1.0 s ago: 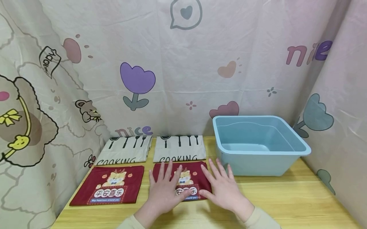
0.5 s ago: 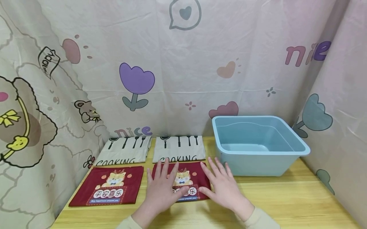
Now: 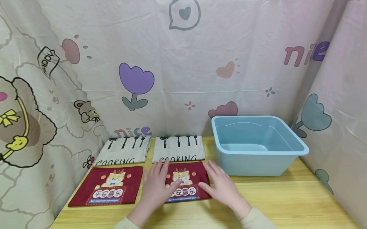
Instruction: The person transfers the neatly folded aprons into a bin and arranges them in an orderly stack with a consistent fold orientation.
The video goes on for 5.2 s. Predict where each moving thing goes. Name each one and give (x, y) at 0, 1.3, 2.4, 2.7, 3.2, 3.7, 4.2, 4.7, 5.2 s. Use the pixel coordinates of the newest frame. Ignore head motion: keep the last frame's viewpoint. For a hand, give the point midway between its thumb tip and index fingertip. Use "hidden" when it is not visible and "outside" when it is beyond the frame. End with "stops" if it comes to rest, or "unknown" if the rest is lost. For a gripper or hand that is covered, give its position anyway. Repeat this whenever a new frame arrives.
red folded apron with cartoon dog print: (180, 182) (180, 182) (180, 182) (179, 182) (179, 182) (180, 183) (178, 180) (174, 172) (169, 162)
left hand: (170, 170) (150, 171) (148, 175) (147, 175) (147, 178) (148, 179) (145, 176) (138, 168) (131, 156)
right hand: (198, 174) (204, 174) (204, 173) (205, 174) (204, 174) (203, 175) (201, 173) (199, 165) (197, 154)

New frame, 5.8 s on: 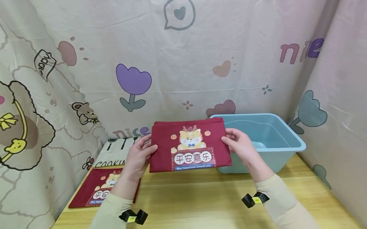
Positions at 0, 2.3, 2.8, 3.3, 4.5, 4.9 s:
red folded apron with cartoon dog print: (190, 146) (252, 130) (252, 130) (252, 132) (242, 145) (242, 145)
left hand: (150, 140) (216, 124) (218, 125) (221, 125) (225, 141) (214, 148)
right hand: (219, 135) (278, 119) unknown

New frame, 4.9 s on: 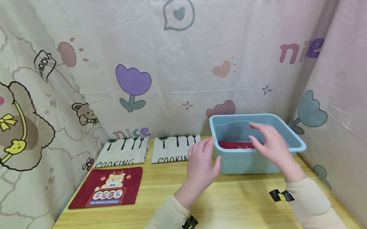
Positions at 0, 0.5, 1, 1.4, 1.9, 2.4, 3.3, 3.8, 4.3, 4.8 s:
left hand: (214, 148) (191, 150) (171, 155) (158, 160) (145, 168) (127, 174) (95, 175) (87, 182) (86, 189) (83, 189)
right hand: (248, 133) (240, 138) (232, 143) (225, 149) (212, 157) (196, 167) (168, 178) (155, 184) (146, 188) (141, 184)

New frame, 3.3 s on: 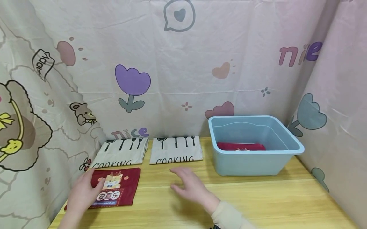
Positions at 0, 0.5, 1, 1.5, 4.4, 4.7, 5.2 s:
red folded apron with cartoon dog print: (108, 188) (108, 188) (108, 188) (108, 188) (115, 192) (117, 191) (121, 187)
left hand: (92, 176) (84, 183) (83, 190) (79, 190) unknown
right hand: (167, 179) (153, 185) (144, 189) (139, 185) (137, 187) (139, 186) (145, 182)

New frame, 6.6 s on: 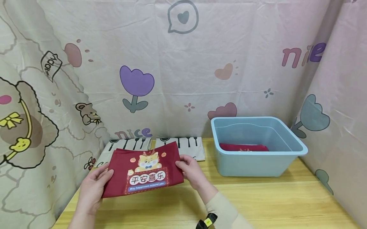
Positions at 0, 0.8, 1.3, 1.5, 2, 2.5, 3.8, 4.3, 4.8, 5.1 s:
red folded apron with cartoon dog print: (145, 170) (161, 162) (173, 155) (179, 151) (197, 145) (214, 141) (247, 136) (250, 136) (253, 134) (254, 133)
left hand: (106, 167) (122, 158) (132, 149) (138, 145) (157, 138) (174, 133) (209, 129) (214, 130) (218, 129) (221, 127)
right hand: (171, 162) (187, 154) (199, 148) (206, 145) (225, 138) (241, 135) unknown

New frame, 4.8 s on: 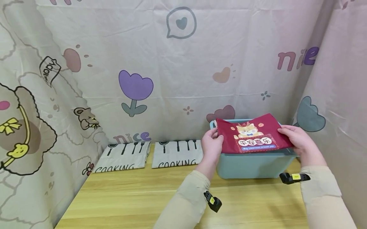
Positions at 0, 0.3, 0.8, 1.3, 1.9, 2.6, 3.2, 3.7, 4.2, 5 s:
red folded apron with cartoon dog print: (252, 135) (253, 134) (244, 150) stops
left hand: (217, 131) (221, 130) (226, 135) (208, 143) (192, 152) (180, 162) (165, 157) (157, 158) (154, 156) (153, 158)

